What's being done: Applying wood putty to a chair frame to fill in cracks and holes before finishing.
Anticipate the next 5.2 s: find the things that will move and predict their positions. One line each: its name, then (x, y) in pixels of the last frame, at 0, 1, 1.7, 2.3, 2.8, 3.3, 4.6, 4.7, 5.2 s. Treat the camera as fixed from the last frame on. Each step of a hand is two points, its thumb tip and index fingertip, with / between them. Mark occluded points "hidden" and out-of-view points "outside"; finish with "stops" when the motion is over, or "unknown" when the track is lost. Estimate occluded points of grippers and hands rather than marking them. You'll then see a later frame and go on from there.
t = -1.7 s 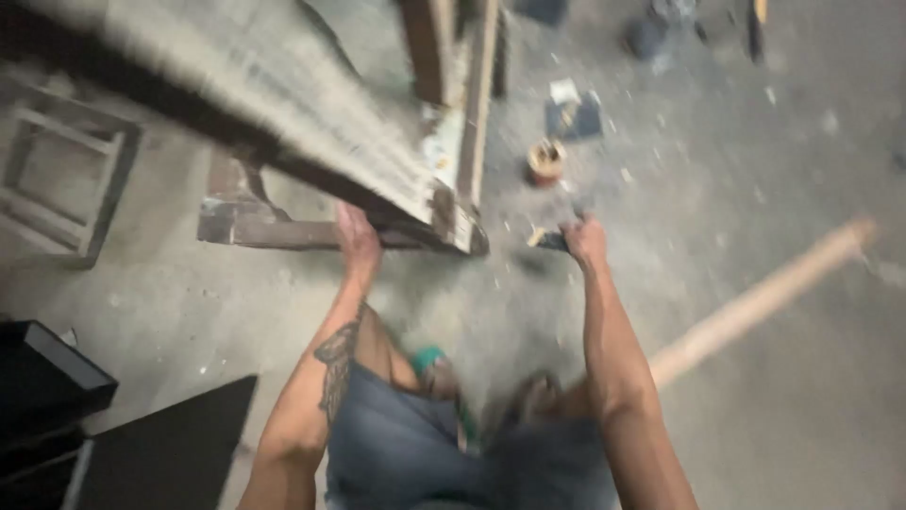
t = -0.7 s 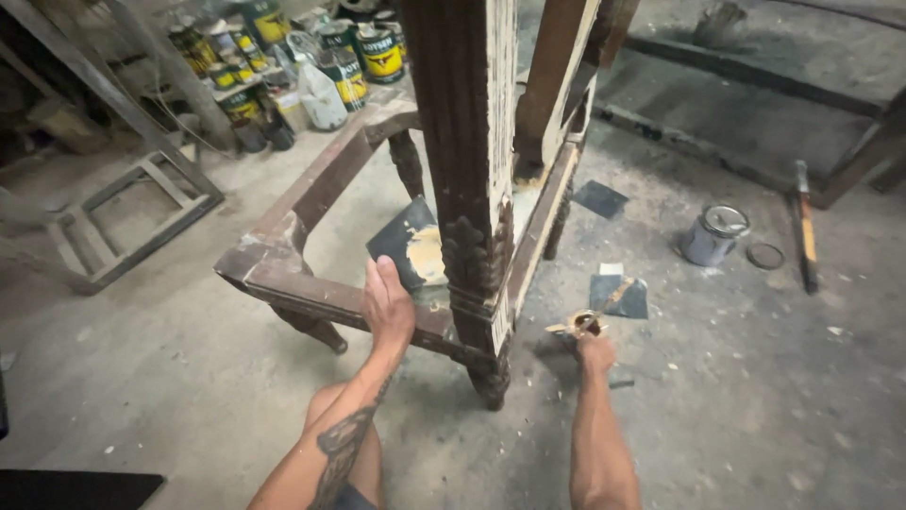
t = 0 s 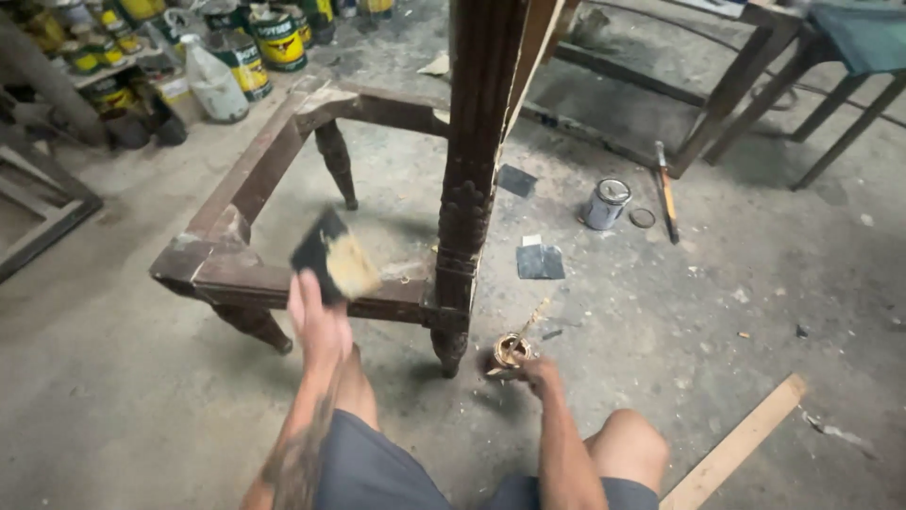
wide black scraper plate with putty: (335, 259) (498, 374) (498, 369) (495, 370) (486, 380) (505, 361) (509, 361) (513, 363) (497, 404)
narrow putty knife: (507, 373) (538, 385) (507, 375) (510, 367) (519, 363) (519, 373) (547, 371) (538, 370) (530, 345)
left hand: (301, 275)/(306, 264) (491, 381)/(477, 375) (500, 377)/(503, 362) (495, 384)/(498, 366) (482, 390)/(474, 378) (507, 371)/(502, 361) (493, 346)/(483, 355) (496, 353)/(499, 363) (505, 369)/(495, 380)
right hand: (515, 356)/(518, 368) (542, 393)/(538, 388) (498, 385)/(499, 373) (508, 364)/(506, 366) (530, 359)/(526, 366) (525, 367)/(522, 380) (550, 382)/(549, 370) (540, 378)/(541, 365) (544, 339)/(535, 333)

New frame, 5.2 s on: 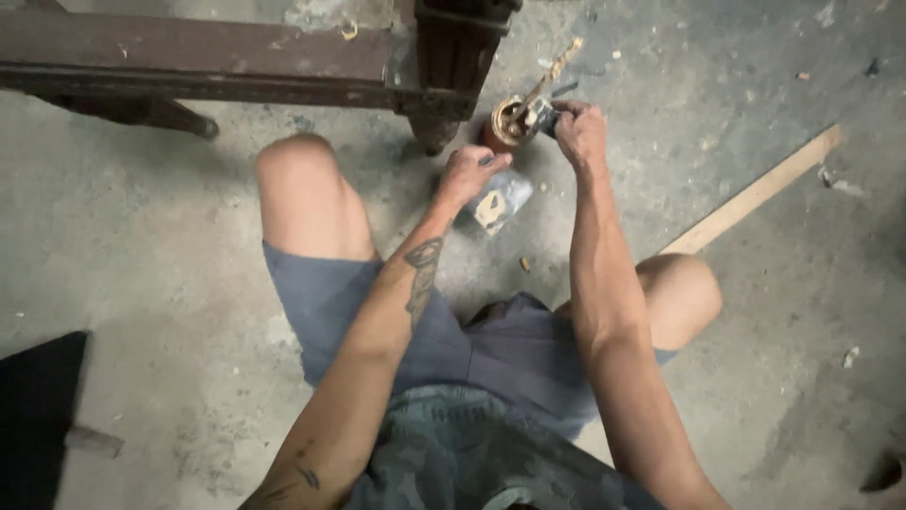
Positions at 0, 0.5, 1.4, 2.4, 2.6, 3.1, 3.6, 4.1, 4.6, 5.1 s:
wide black scraper plate with putty: (498, 201) (505, 184) (510, 159) (505, 143) (515, 145) (534, 148) (574, 145) (618, 165) (680, 139) (688, 181)
narrow putty knife: (545, 118) (534, 141) (615, 178) (541, 175) (582, 173) (587, 165) (625, 187) (698, 184) (701, 188) (672, 200)
putty-coated stirring stick: (552, 72) (552, 86) (626, 132) (569, 137) (628, 141) stops
left hand: (512, 157)/(496, 170) (505, 138)/(499, 165) (481, 138)/(460, 142) (489, 131)/(489, 121) (492, 130)/(492, 119) (517, 130)/(508, 121) (573, 112)/(564, 122) (629, 131)/(610, 128) (667, 155)/(695, 104) (641, 213)/(683, 186)
right hand: (565, 109)/(553, 100) (529, 92)/(530, 96) (624, 119)/(619, 139) (552, 125)/(554, 124) (577, 131)/(582, 162) (592, 165)/(590, 170) (624, 219)/(623, 178) (698, 200)/(690, 193) (718, 180)/(707, 185) (687, 189)/(674, 188)

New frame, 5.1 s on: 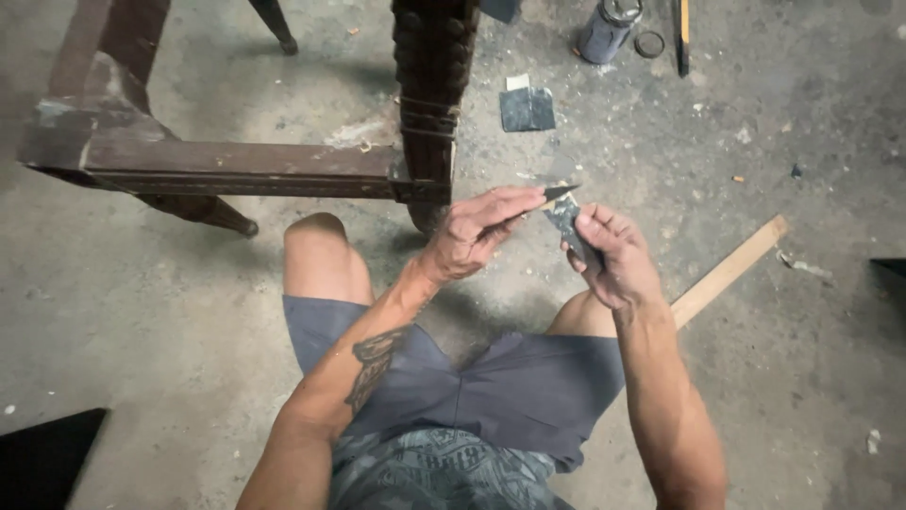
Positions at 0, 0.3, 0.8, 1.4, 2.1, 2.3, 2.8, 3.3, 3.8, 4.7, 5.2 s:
dark carved wooden chair frame: (428, 106) (428, 106) (428, 106) (428, 106) (428, 106) (428, 106) (428, 106) (428, 106) (428, 106) (400, 57) (375, 29)
wide black scraper plate with putty: (549, 195) (499, 227) (464, 284) (460, 286) (461, 288) (462, 292) (463, 290) (513, 190) (538, 167) (275, 102) (264, 101)
narrow putty knife: (573, 229) (582, 179) outside outside outside outside outside (588, 218) (549, 222) (527, 48) outside
left hand: (525, 218)/(548, 199) (485, 237)/(501, 214) (452, 276)/(459, 255) (450, 279)/(459, 259) (452, 283)/(459, 266) (453, 285)/(459, 267) (451, 279)/(458, 269) (495, 180)/(500, 164) (524, 190)/(533, 153) (234, 72)/(262, 130) (233, 71)/(247, 134)
right hand: (580, 220)/(574, 222) (590, 178)/(584, 181) outside outside outside outside outside (575, 249)/(582, 205) (535, 249)/(537, 216) outside outside

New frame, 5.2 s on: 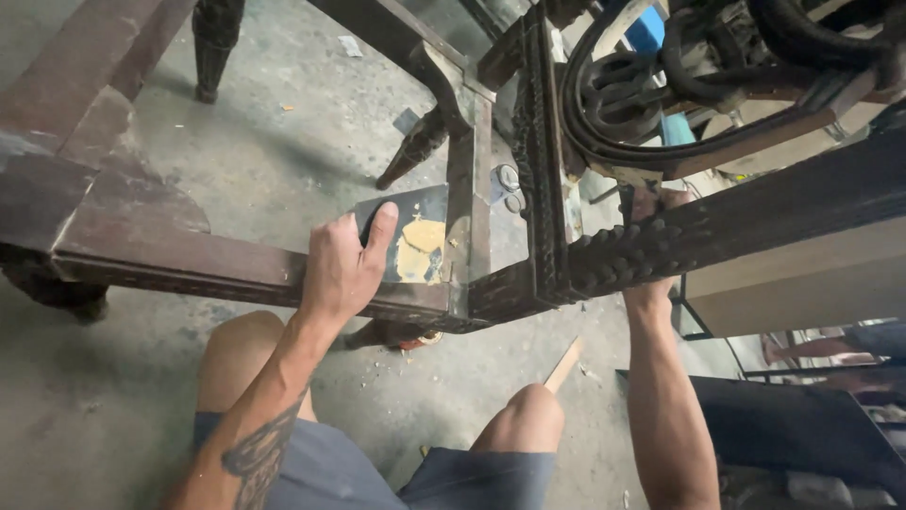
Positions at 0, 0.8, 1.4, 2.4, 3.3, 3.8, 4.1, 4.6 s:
narrow putty knife: (640, 195) (672, 192) hidden (588, 216) (590, 192) (607, 179) stops
left hand: (385, 204)/(361, 258) (381, 206)/(362, 258) (375, 200)/(361, 255) (381, 202)/(360, 251) (378, 200)/(363, 247) (378, 196)/(366, 244) (378, 199)/(371, 237) (372, 198)/(364, 242)
right hand: (633, 183)/(642, 185) (662, 184)/(675, 192) (614, 241)/(620, 245) (592, 211)/(595, 204) (596, 188)/(597, 186) (610, 191)/(625, 177) (625, 182)/(612, 192) (603, 195)/(603, 217)

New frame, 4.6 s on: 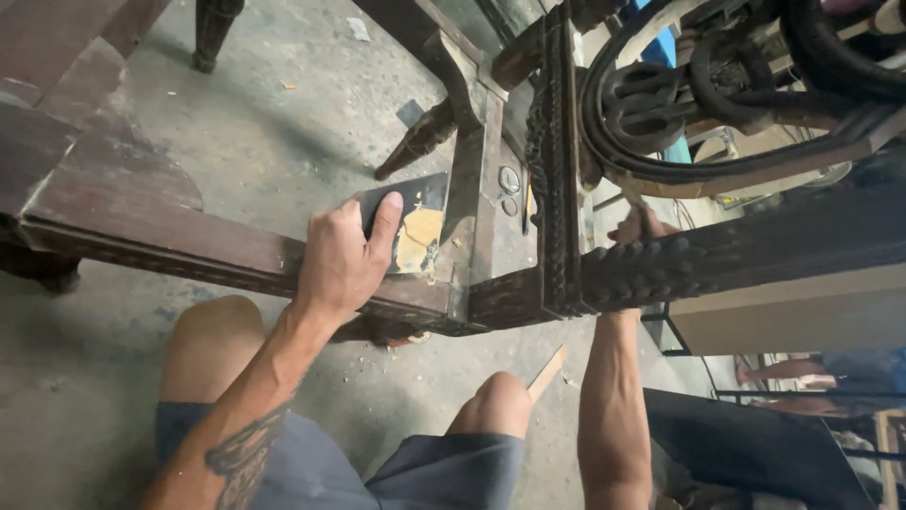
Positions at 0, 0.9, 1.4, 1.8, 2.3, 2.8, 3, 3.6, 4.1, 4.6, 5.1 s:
narrow putty knife: (633, 198) (634, 216) (648, 208) (652, 202) (673, 210) (661, 233) (669, 228) (697, 211) (681, 212) (684, 212) (631, 214)
right hand: (622, 211)/(620, 233) (611, 230)/(600, 248) (618, 210)/(603, 226) (624, 204)/(606, 215) (668, 223)/(647, 229) (654, 256)/(639, 268) (673, 248)/(657, 263) (686, 205)/(675, 221) (678, 209)/(648, 219) (697, 217)/(674, 226) (675, 208)/(660, 217)

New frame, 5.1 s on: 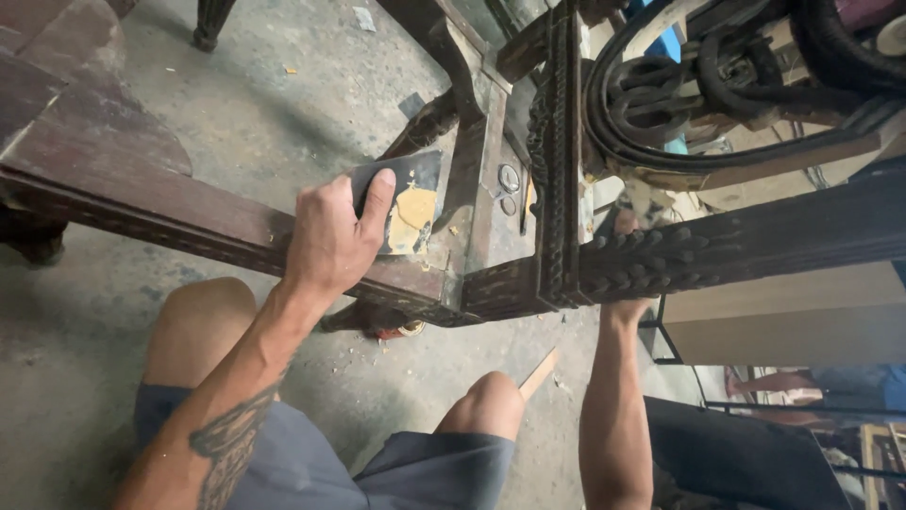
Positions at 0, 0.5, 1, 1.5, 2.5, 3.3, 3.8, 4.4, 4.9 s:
narrow putty knife: (630, 207) (635, 198) (622, 193) (618, 196) (668, 203) (673, 200) (653, 220) (684, 300) (684, 191)
right hand: (674, 202)/(659, 211) (665, 183)/(658, 192) (653, 178)/(654, 184) (642, 183)/(652, 186) (673, 203)/(698, 198) (675, 206)/(711, 195) (644, 227)/(687, 211) (686, 283)/(675, 285) (674, 239)/(662, 249)

